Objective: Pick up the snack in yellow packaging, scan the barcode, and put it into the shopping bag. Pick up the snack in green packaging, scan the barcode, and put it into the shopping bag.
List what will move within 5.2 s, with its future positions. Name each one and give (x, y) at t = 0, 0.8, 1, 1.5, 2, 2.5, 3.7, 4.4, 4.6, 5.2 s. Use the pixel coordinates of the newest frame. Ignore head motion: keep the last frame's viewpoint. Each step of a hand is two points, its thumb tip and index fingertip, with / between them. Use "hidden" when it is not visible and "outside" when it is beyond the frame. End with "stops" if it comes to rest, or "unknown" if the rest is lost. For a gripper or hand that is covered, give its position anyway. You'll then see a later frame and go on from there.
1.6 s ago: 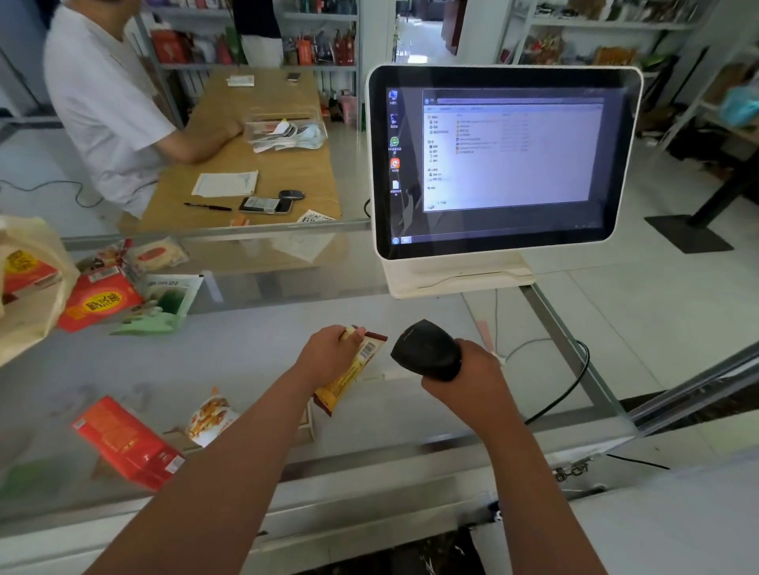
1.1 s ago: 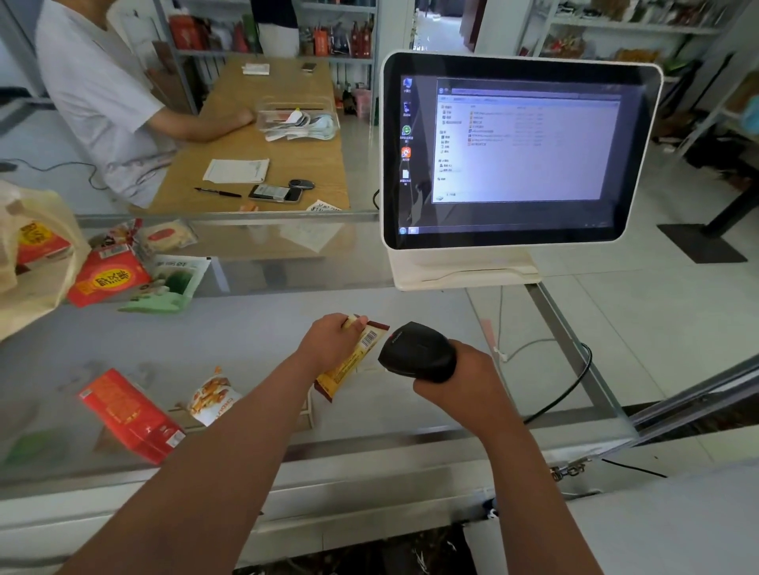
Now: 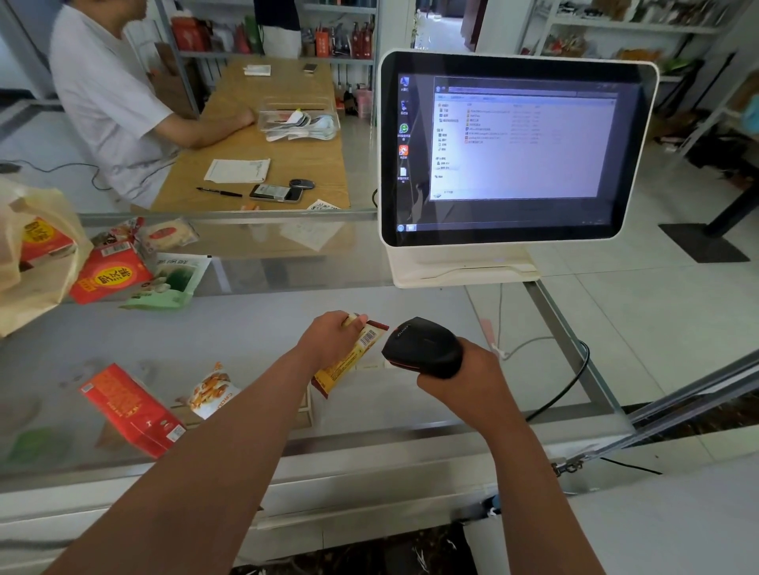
yellow snack bar packet: (351, 357) (340, 368) (336, 368) (73, 351) outside (28, 332) outside hidden hidden hidden
black handheld barcode scanner: (431, 356) (409, 366) (402, 365) (398, 355) stops
pale yellow plastic shopping bag: (38, 251) (38, 251) (38, 251) (38, 251) outside outside outside outside outside outside
left hand: (363, 313)/(354, 331) (348, 320)/(341, 345) (342, 318)/(336, 342) (59, 287)/(91, 304) outside outside outside outside outside outside
right hand: (419, 374)/(427, 353) (403, 384)/(408, 355) (385, 388)/(414, 335) (38, 368)/(61, 329) outside (20, 317)/(20, 315) outside outside outside outside

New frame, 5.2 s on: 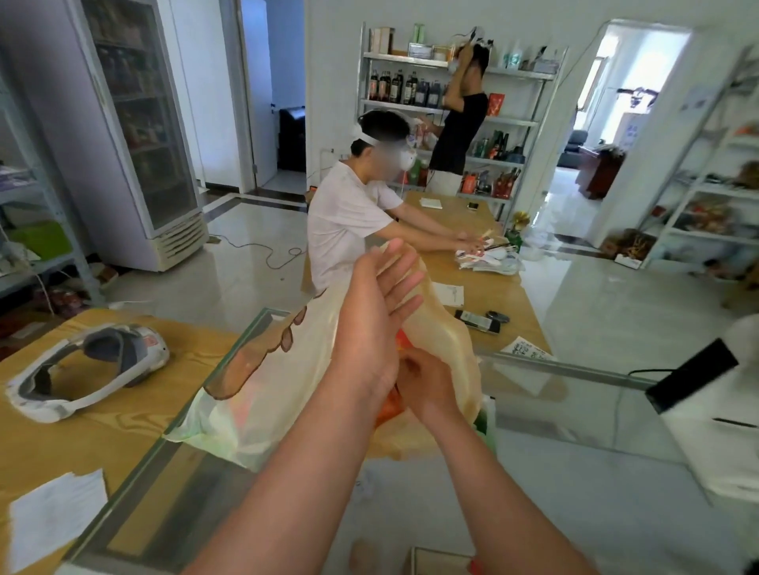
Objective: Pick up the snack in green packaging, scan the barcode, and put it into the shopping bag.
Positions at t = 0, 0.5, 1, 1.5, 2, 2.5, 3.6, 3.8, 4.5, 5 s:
green snack pouch: (486, 421) (486, 421) (484, 413) (556, 401) (603, 414) (643, 446) (686, 518) (677, 514) (667, 513) (667, 515)
pale yellow plastic shopping bag: (332, 373) (302, 371) (291, 360) (317, 358) stops
left hand: (377, 252)/(407, 239) (522, 380)/(534, 374) (482, 405)/(490, 404) (524, 412)/(520, 444) (564, 374)/(567, 370) (650, 453)/(648, 428) (695, 530)/(685, 508) (692, 536)/(674, 507) (680, 532)/(667, 504) (681, 534)/(663, 504)
right hand: (397, 361)/(383, 364) (501, 424)/(493, 427) (504, 438)/(490, 428) (585, 404)/(589, 410) (589, 467)/(584, 461) (698, 496)/(697, 510) outside outside outside outside

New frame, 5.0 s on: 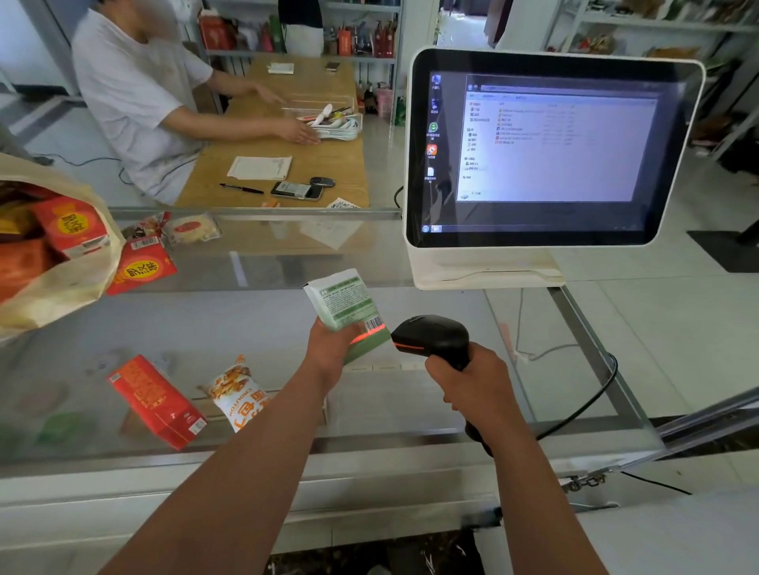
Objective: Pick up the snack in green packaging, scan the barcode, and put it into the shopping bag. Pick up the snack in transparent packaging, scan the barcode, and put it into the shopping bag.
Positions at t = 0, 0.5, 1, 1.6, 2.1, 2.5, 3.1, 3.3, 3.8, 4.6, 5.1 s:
green snack pouch: (349, 314) (349, 313) (347, 316) (348, 318) (239, 264) (98, 254) (2, 241) (9, 225) (43, 219) (27, 219) (27, 219)
cracker in transparent wrapper: hidden hidden hidden hidden hidden hidden (153, 213) (153, 213) (153, 213) (171, 216) (180, 218)
black handheld barcode scanner: (439, 345) (442, 344) (427, 343) (404, 354) (422, 356) stops
pale yellow plastic shopping bag: (52, 243) (52, 243) (52, 243) (52, 243) (52, 243) (52, 243) (41, 260) (53, 265) (51, 266) outside outside
left hand: (363, 327)/(357, 307) (362, 327)/(355, 308) (360, 328)/(354, 311) (361, 332)/(360, 318) (242, 285)/(252, 276) (53, 286)/(51, 242) outside outside outside (111, 155)/(92, 215) (89, 167)/(76, 196)
right hand: (432, 357)/(438, 365) (435, 357)/(441, 365) (414, 367)/(425, 348) (398, 373)/(412, 336) (206, 289)/(247, 260) (85, 268)/(91, 251) outside outside (32, 230)/(25, 250) (137, 221)/(132, 229) (176, 243)/(183, 222)

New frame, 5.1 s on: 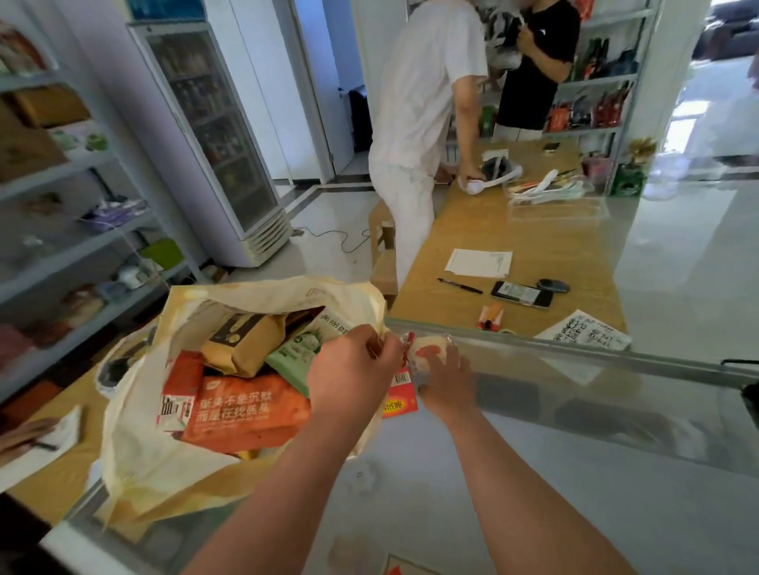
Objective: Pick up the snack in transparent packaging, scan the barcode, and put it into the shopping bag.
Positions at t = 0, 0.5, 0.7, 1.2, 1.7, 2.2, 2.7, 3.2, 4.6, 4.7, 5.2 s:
cracker in transparent wrapper: (429, 350) (443, 369) (449, 372) (506, 357) (497, 488) outside outside outside outside outside outside
pale yellow plastic shopping bag: (237, 391) (249, 399) (257, 408) outside stops
left hand: (388, 330)/(371, 361) (390, 338)/(372, 374) (411, 350)/(385, 383) (465, 377)/(471, 403) (502, 478)/(515, 448) outside/(651, 565) outside outside/(682, 571) outside stops
right hand: (419, 374)/(427, 348) (441, 403)/(444, 371) (460, 384)/(460, 368) (522, 390)/(504, 386) (534, 572)/outside outside outside outside outside outside outside

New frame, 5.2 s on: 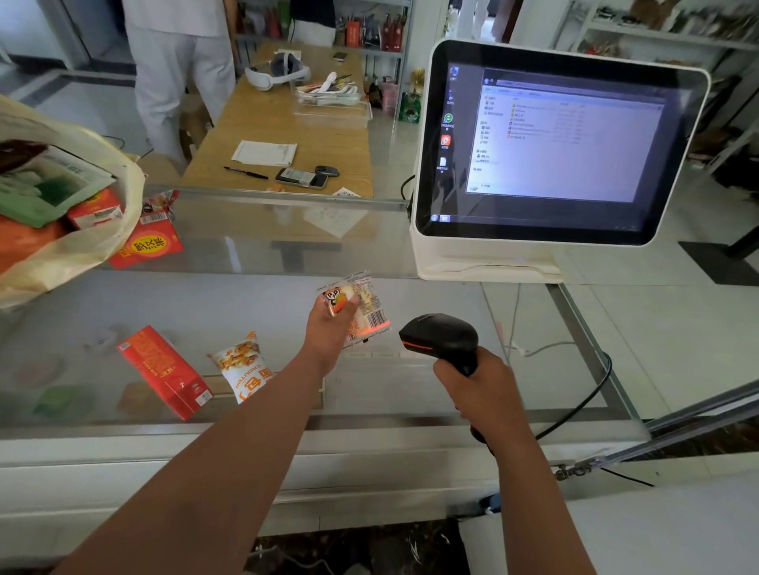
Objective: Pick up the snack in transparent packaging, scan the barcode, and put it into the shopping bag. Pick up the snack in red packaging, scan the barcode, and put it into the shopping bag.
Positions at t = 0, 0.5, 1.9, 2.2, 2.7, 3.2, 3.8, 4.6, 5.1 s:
cracker in transparent wrapper: (356, 308) (355, 310) (355, 311) (355, 312) (356, 317) (340, 295) (116, 282) (11, 158) (14, 163)
black handheld barcode scanner: (445, 346) (447, 346) (450, 349) (446, 350) (415, 342) (406, 342) stops
pale yellow plastic shopping bag: (59, 199) (59, 199) (59, 199) (59, 199) (59, 199) (59, 199) outside outside outside
left hand: (356, 295)/(349, 294) (355, 297)/(349, 291) (355, 297)/(349, 294) (356, 298)/(349, 294) (359, 305)/(354, 299) (341, 280)/(351, 281) outside outside outside
right hand: (437, 360)/(446, 369) (438, 360)/(447, 366) (443, 362)/(452, 371) (436, 367)/(445, 371) (408, 364)/(418, 343) (343, 309)/(373, 274) (97, 281)/(105, 268) (9, 153)/(41, 142) unknown

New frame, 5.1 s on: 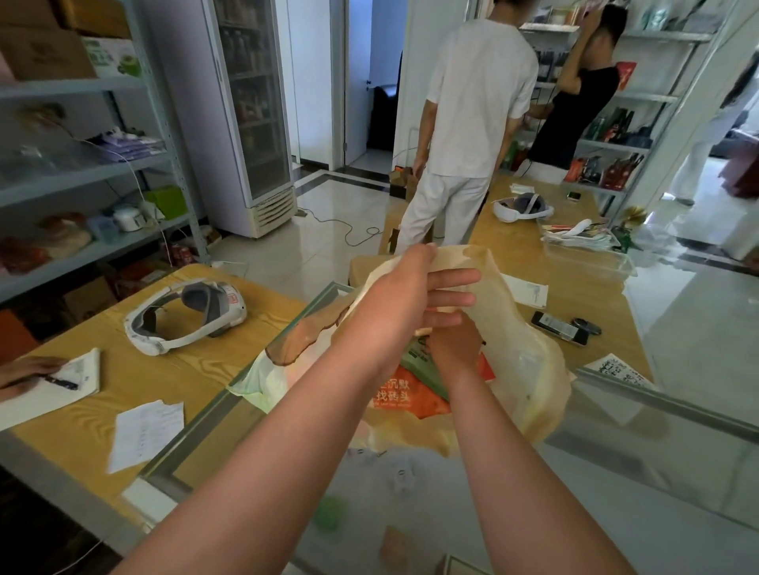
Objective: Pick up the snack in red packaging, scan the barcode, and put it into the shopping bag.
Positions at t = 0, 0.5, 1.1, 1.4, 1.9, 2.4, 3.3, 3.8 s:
red snack box: (507, 419) (507, 419) (507, 419) (495, 402) (548, 454) (610, 483) outside outside
pale yellow plastic shopping bag: (409, 353) (400, 355) (398, 350) (391, 345) (399, 365) (376, 392) (414, 391) (414, 391)
left hand: (427, 248)/(471, 266) (531, 313)/(542, 297) (528, 388)/(512, 390) (490, 370)/(497, 385) (517, 356)/(510, 370) (572, 423)/(560, 445) outside outside

